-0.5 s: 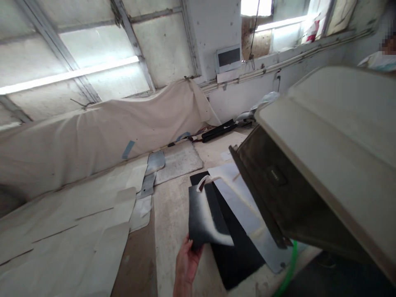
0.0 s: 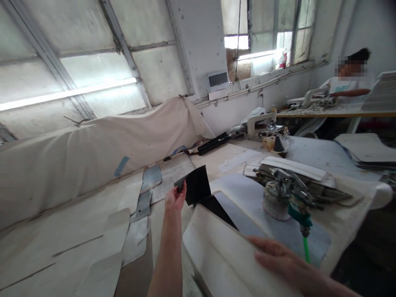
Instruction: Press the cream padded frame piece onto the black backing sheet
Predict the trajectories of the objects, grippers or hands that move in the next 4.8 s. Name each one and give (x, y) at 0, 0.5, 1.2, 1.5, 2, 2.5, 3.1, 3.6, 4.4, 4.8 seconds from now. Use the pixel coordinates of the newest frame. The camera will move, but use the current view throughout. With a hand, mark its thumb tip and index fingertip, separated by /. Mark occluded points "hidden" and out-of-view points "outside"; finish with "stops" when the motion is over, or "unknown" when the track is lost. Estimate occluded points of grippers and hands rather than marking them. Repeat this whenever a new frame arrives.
cream padded frame piece with olive fabric: (226, 260) (231, 239) (234, 226) (235, 225) (238, 224) (239, 225) (239, 221) (240, 218) stops
black sheet with white overspray: (194, 185) (195, 190) (195, 199) (199, 204) (204, 209) (204, 210) (214, 230) (227, 249) (220, 218) (224, 231)
left hand: (178, 188)/(179, 182) (182, 198)/(180, 189) (186, 211)/(182, 200) (188, 219)/(184, 206) (191, 228)/(187, 216) (192, 228)/(187, 216) (208, 258)/(200, 245) (216, 274)/(218, 266) outside/(225, 283) (223, 284)/(216, 275)

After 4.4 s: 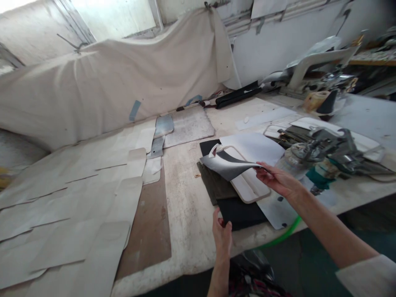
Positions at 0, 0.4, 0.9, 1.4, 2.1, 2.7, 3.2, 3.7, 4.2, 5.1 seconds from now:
cream padded frame piece with olive fabric: (246, 175) (246, 175) (246, 175) (246, 175) (246, 175) (241, 170) (244, 171) (239, 170) (241, 173) (234, 170)
black sheet with white overspray: (228, 166) (225, 179) (221, 190) (221, 189) (215, 177) (199, 149) (210, 186) (221, 194) (217, 194) (217, 194)
left hand: (232, 220)/(219, 208) (219, 208)/(213, 202) (216, 185)/(208, 179) (212, 181)/(206, 181) (214, 173)/(206, 162) (194, 147)/(192, 142) (207, 194)/(198, 184) (222, 207)/(206, 200) (213, 205)/(206, 199) (208, 149)/(206, 150)
right hand: (258, 165)/(261, 163) (257, 178)/(257, 174) (254, 192)/(255, 189) (257, 179)/(257, 180) (263, 159)/(260, 156) (234, 178)/(230, 172) (249, 166)/(249, 171) (245, 170)/(240, 170) (236, 178)/(234, 177) (235, 174)/(229, 177)

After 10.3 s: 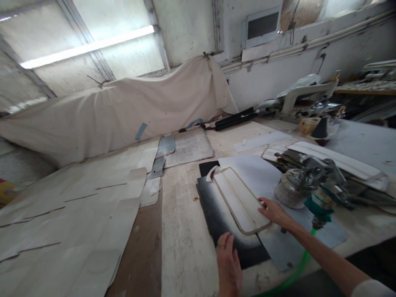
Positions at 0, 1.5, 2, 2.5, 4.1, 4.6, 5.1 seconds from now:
cream padded frame piece with olive fabric: (242, 199) (242, 199) (242, 199) (242, 199) hidden (234, 189) (237, 186)
black sheet with white overspray: (222, 216) (222, 216) (222, 216) (222, 216) (224, 201) (219, 200) (219, 202)
left hand: (233, 253)/(234, 237) (229, 251)/(234, 239) (208, 209)/(208, 200) unknown
right hand: (261, 209)/(256, 204) (263, 208)/(258, 203) (241, 205)/(238, 195) (242, 224)/(242, 210) unknown

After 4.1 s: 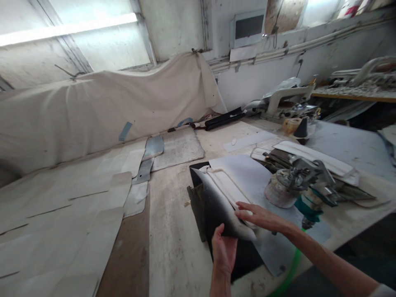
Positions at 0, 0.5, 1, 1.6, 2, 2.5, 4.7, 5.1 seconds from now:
cream padded frame piece with olive fabric: hidden (227, 194) (230, 191) (232, 188) (230, 190) (233, 197) (233, 205) (239, 206)
black sheet with white overspray: (217, 206) (210, 206) (210, 207) (204, 212) (205, 218) (213, 224) (205, 213) (205, 213)
left hand: (223, 223)/(227, 218) (213, 218)/(218, 213) (210, 223)/(214, 218) (202, 236)/(204, 226) (202, 239)/(203, 231) (218, 246)/(216, 239) (200, 178)/(198, 179) (201, 179)/(200, 180)

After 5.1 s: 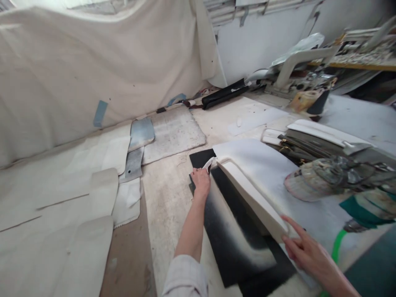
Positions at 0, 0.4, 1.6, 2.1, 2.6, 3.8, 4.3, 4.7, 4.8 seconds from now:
black sheet with white overspray: (232, 231) (232, 231) (232, 231) (232, 231) (232, 231) (243, 235) (244, 245) (240, 243) (240, 245)
small dark red scrap: (209, 169) (208, 170) (203, 164) (199, 155) hidden hidden hidden hidden hidden
left hand: (209, 173)/(207, 174) (209, 175)/(205, 175) (200, 161)/(198, 164) (197, 147)/(195, 149) (169, 143)/(168, 141) (256, 256)/(258, 232) (240, 285)/(221, 263) (241, 291)/(221, 269) (247, 291)/(230, 271)
right hand: (282, 236)/(284, 220) (258, 233)/(240, 219) unknown

